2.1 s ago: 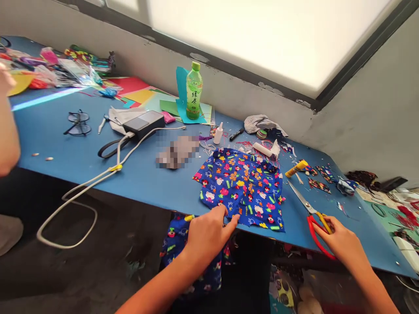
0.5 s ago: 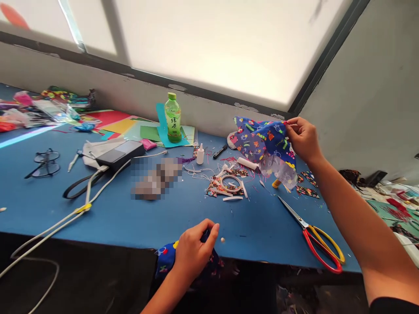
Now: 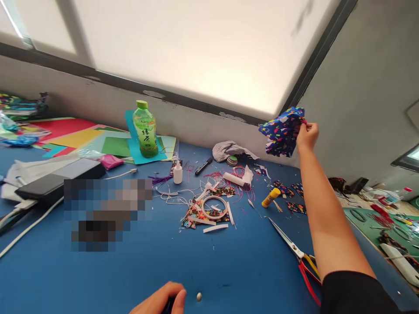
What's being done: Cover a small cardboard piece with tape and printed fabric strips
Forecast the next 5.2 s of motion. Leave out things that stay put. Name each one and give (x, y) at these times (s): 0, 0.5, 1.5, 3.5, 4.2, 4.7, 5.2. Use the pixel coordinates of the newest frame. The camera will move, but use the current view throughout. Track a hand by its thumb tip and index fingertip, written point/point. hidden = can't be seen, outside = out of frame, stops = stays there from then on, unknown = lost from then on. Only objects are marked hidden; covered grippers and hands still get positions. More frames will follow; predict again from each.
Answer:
smaller blue printed fabric piece: (283, 133) (287, 147) (293, 171) stops
larger blue printed fabric piece: hidden hidden (167, 298) (169, 257) (170, 253) (164, 247) (153, 239)
white tape backing scraps: (217, 227) (217, 227) (222, 229) (207, 194) (199, 192) (197, 188) (188, 178)
right hand: (299, 124)/(294, 124) (264, 160)/(264, 162) (230, 224)/(227, 226) outside (200, 194)/(194, 189) (200, 193)/(201, 190) (204, 190)/(204, 185)

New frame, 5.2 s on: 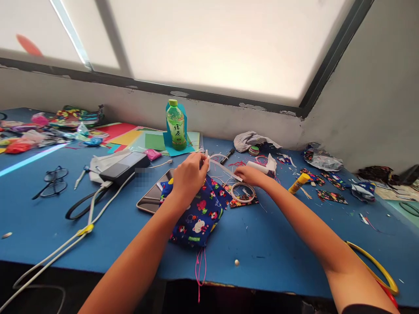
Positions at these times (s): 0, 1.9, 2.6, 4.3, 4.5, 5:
larger blue printed fabric piece: (196, 212) (218, 220) (249, 288) (246, 257) stops
left hand: (207, 160)/(205, 161) (223, 251)/(221, 256) (215, 238)/(211, 238) (189, 235)/(199, 239) (230, 257)/(233, 238) unknown
right hand: (231, 177)/(230, 173) outside (295, 277)/(283, 239) (311, 233)/(302, 225) (287, 221)/(279, 215) (248, 203)/(245, 198)

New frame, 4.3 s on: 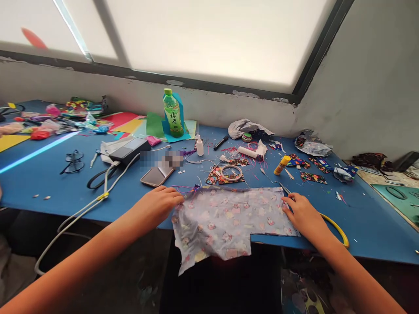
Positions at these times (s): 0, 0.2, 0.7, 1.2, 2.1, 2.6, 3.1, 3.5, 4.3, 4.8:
larger blue printed fabric piece: (229, 220) (231, 220) (231, 219) (231, 219) (234, 229) (228, 221) (221, 219) (218, 222) (222, 222) (222, 222)
thin white tape roll: (231, 173) (231, 173) (231, 173) (231, 173) (231, 173) (231, 173) (231, 173) (231, 173) (223, 166) (238, 167)
black floral fabric strip: (230, 180) (230, 180) (229, 178) (239, 176) (258, 211) stops
black floral fabric strip: (238, 162) (238, 162) (238, 162) (238, 162) (235, 161) (241, 162) (249, 163) (251, 172) (257, 171) (257, 171)
black and yellow floral fabric strip: (213, 176) (213, 176) (213, 176) (213, 176) (213, 176) (213, 176) (213, 176) (213, 176) (210, 168) (203, 163)
left hand: (181, 199)/(190, 203) (214, 217)/(218, 205) unknown
right hand: (284, 204)/(280, 198) (265, 194)/(260, 190) (235, 181)/(233, 177) (244, 174)/(243, 173) (237, 167)/(236, 161) (243, 161)/(242, 158) (254, 164)/(253, 162) (259, 188)/(256, 177) (228, 183)/(226, 177) (240, 171)/(240, 168)

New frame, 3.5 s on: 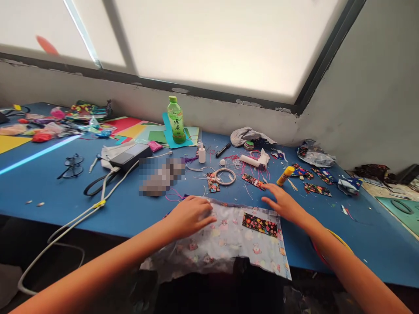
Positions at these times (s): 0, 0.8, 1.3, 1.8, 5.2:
larger blue printed fabric piece: (219, 238) (233, 236) stops
thin white tape roll: (225, 176) (225, 174) (240, 177) stops
black floral fabric strip: (260, 225) (260, 225) (260, 225) (260, 225) (239, 213)
black and yellow floral fabric strip: (213, 182) (212, 176) (204, 171) (205, 178) (203, 174)
left hand: (215, 215)/(214, 207) (217, 183)/(208, 178) (205, 177)/(202, 177) (202, 174)/(202, 175) (223, 214)/(226, 218)
right hand: (261, 199)/(259, 188) (230, 192)/(228, 186) (242, 181)/(242, 177) (219, 182)/(220, 174) (251, 200)/(249, 194)

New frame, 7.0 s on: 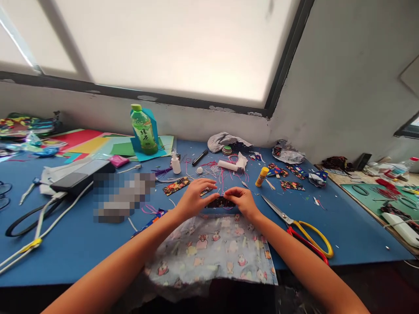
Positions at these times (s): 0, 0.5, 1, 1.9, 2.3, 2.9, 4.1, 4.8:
black floral fabric strip: (221, 201) (221, 192) (214, 185) (219, 187) (217, 186) (222, 196) (224, 199) (224, 199)
white thread spool: (227, 166) (227, 166) (227, 166) (227, 166) (227, 166) (227, 166) (227, 146) (226, 178)
crumpled white tissue: (242, 161) (242, 161) (242, 161) (242, 161) (242, 161) (242, 161) (231, 164) (240, 171)
left hand: (217, 194)/(217, 191) (213, 193)/(213, 194) (208, 189)/(214, 185) (211, 189)/(210, 193) (211, 186)/(209, 186) (219, 204)/(218, 206) (222, 213)/(221, 215) (222, 216)/(220, 219)
right hand: (224, 191)/(222, 190) (233, 182)/(231, 180) (234, 182)/(234, 180) (233, 188)/(227, 190) (230, 190)/(226, 190) (233, 188)/(227, 189) (230, 149)/(230, 145) (234, 184)/(230, 177)

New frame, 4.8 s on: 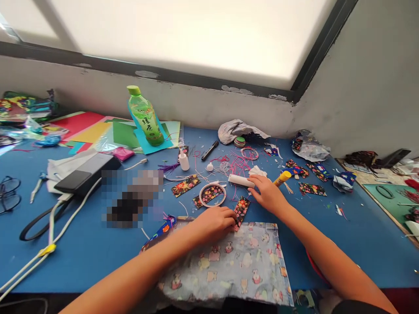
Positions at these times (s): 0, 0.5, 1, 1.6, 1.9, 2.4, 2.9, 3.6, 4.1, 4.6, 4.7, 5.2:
smaller blue printed fabric piece: (310, 147) (310, 147) (310, 147) (310, 147) (310, 147) (310, 147) (310, 147) (310, 147) (310, 143) (307, 149) (309, 153) (314, 121)
floral-covered cardboard piece: (313, 189) (313, 189) (313, 189) (314, 183) (315, 182) (294, 166) (304, 161) (300, 170) hidden hidden hidden (331, 129)
crumpled white tissue: (257, 173) (263, 180) stops
left hand: (237, 228)/(234, 229) (234, 218)/(236, 223) (235, 224)/(235, 228) (236, 224)/(236, 229) (237, 225)/(236, 230) (237, 225)/(236, 229) (237, 226)/(236, 230) (236, 230)/(236, 229) (233, 226)/(236, 230) (230, 226)/(233, 229) (229, 227)/(234, 230) (251, 187)/(250, 183)
right hand: (250, 189)/(246, 180) (241, 226)/(240, 216) (279, 210)/(275, 210) (307, 186)/(307, 180) (308, 180)/(309, 174) (291, 168)/(291, 162) (302, 163)/(304, 158) (301, 174)/(302, 170) (301, 149)/(304, 146) (302, 140)/(306, 137) (306, 140)/(309, 138) (330, 131)/(327, 127)

